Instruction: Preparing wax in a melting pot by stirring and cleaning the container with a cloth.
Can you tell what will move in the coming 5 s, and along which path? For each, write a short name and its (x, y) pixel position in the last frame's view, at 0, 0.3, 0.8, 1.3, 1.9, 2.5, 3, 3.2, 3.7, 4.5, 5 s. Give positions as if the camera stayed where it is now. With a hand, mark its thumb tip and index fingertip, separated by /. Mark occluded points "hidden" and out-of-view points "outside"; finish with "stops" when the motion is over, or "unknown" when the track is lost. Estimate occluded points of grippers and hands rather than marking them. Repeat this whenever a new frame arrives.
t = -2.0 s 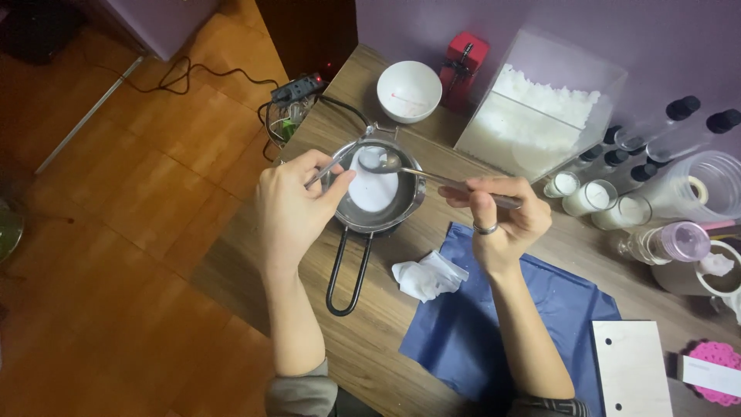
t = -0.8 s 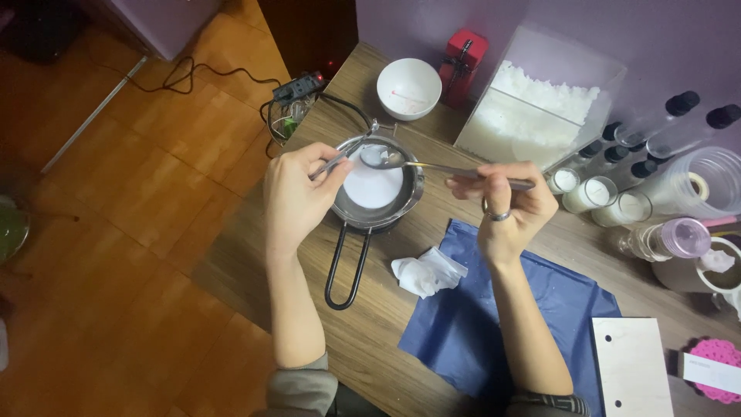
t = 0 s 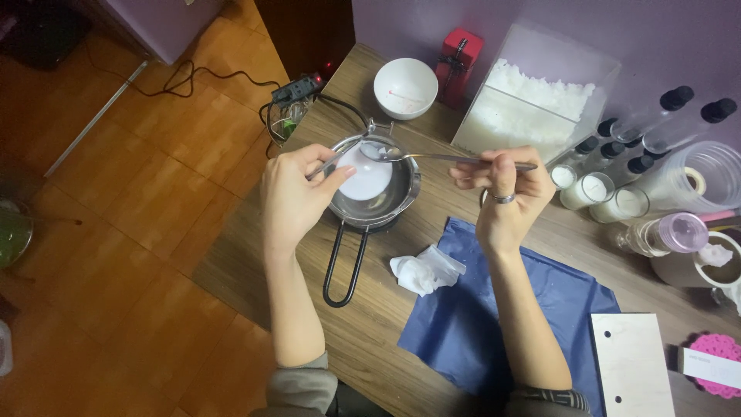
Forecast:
metal spoon: (449, 158) (450, 155) (450, 155) (453, 149) (452, 140) (446, 153) (422, 195) (401, 194) (395, 178) stops
thin metal spatula: (329, 162) (325, 161) (320, 162) (318, 162) (316, 166) (321, 160) (325, 155) (318, 153) (314, 162) stops
round white wax-coated pad: (365, 175) (362, 173) (360, 174) (363, 176) (356, 172) (355, 165) (353, 162) (345, 156) (349, 160) stops
left hand: (349, 174)/(341, 165) (347, 172)/(340, 162) (343, 169)/(339, 162) (340, 170)/(339, 162) (340, 168)/(342, 164) (347, 159)/(342, 161) (342, 153)/(345, 153) (335, 149)/(337, 149) (334, 151)/(338, 151) (336, 153)/(340, 152) (338, 154)/(344, 154)
right hand: (504, 153)/(481, 157) (515, 151)/(489, 155) (528, 143)/(499, 149) (536, 132)/(504, 139) (531, 132)/(509, 137) (541, 171)/(526, 166) (468, 200)/(454, 201) (458, 200)/(444, 198) (445, 159)/(431, 165) (443, 150)/(437, 150) (390, 233)/(377, 221)

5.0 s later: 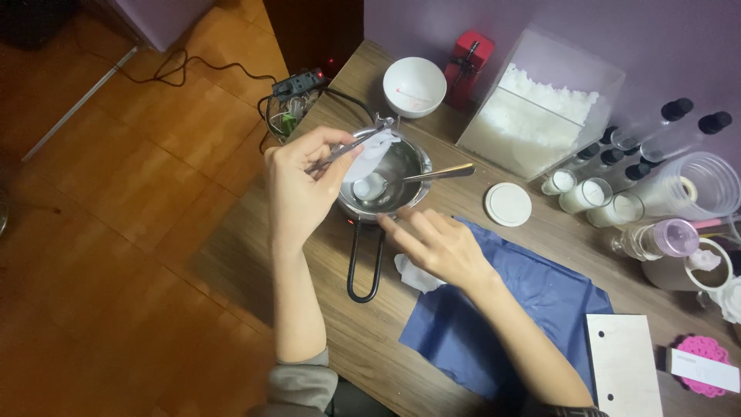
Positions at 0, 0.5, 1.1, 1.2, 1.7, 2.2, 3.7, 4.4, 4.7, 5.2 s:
thin metal spatula: (332, 155) (335, 155) (343, 150) (343, 151) (333, 144) (351, 152) (368, 167) (366, 179) (369, 184) (341, 169)
round white wax-coated pad: (368, 155) (370, 158) (371, 174) (372, 174) (389, 156) (397, 149) (389, 135) (397, 134) (398, 135) (378, 159)
left hand: (351, 148)/(357, 148) (355, 148)/(360, 150) (373, 136)/(374, 152) (374, 137)/(375, 150) (368, 143)/(353, 120) (380, 148)/(380, 145) (369, 130)/(365, 136) (380, 133)/(382, 129) (391, 134)/(388, 137) (365, 144)/(365, 163)
right hand: (397, 230)/(384, 218) (387, 212)/(380, 209) (360, 185)/(374, 140) (364, 183)/(377, 137) (401, 154)/(408, 148) (406, 146)/(410, 140) (398, 138)/(406, 127) (405, 136)/(412, 138) (401, 140)/(408, 141) (397, 148)/(403, 147)

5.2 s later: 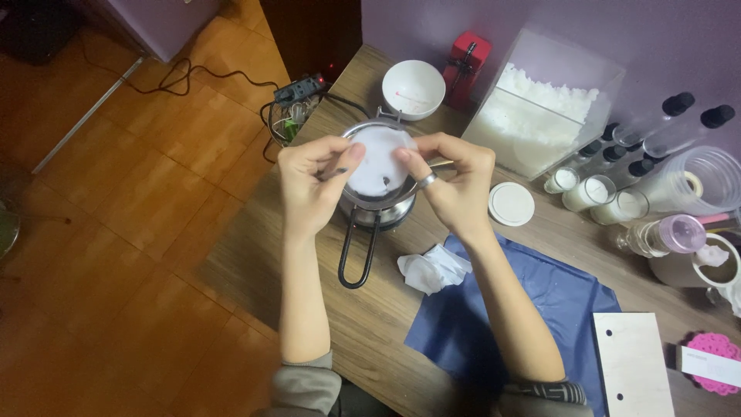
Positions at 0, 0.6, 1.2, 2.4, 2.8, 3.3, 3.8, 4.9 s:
metal spoon: (438, 166) (438, 166) (438, 166) (420, 174) (430, 138) (419, 157) (414, 158) (416, 172)
thin metal spatula: (340, 171) (356, 192) (354, 196) (318, 168) (323, 169) (319, 167) (327, 166) (347, 181)
round white wax-coated pad: (377, 161) (387, 147) (383, 156) (377, 174) stops
left hand: (364, 146)/(364, 165) (370, 147)/(368, 144) (369, 148)/(369, 144) (333, 136)/(334, 130) (337, 137)/(341, 134) (335, 138)/(337, 133) (338, 138)/(346, 135) (365, 156)/(377, 153)
right hand: (396, 149)/(402, 148) (397, 153)/(402, 144) (396, 156)/(400, 151) (436, 171)/(465, 180) (451, 128)/(460, 132) (428, 153)/(437, 152) (428, 155)/(437, 162) (428, 161)/(431, 160)

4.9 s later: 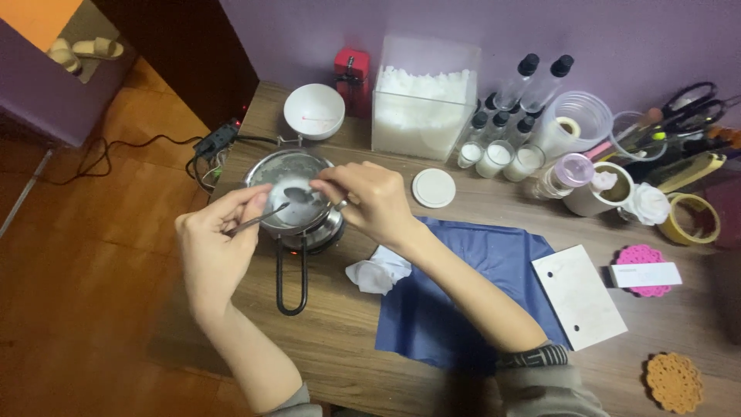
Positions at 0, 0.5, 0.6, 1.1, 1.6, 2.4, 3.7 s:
thin metal spatula: (245, 225) (220, 250) (216, 265) (254, 313) (262, 317) (269, 309) (280, 348)
steel melting pot with black handle: (292, 192) (292, 192) (292, 192) (292, 192) (292, 192) (292, 202) (328, 199)
left hand: (257, 196)/(268, 191) (229, 229)/(255, 255) (225, 247)/(250, 279) (250, 287)/(271, 279) (254, 284)/(297, 276) (282, 281)/(312, 270) (311, 328)/(333, 296)
right hand: (316, 184)/(320, 182) (329, 176)/(330, 174) (329, 177)/(329, 174) (355, 206)/(357, 172) (328, 259)/(329, 261) (333, 254)/(335, 257) (385, 318)/(387, 324)

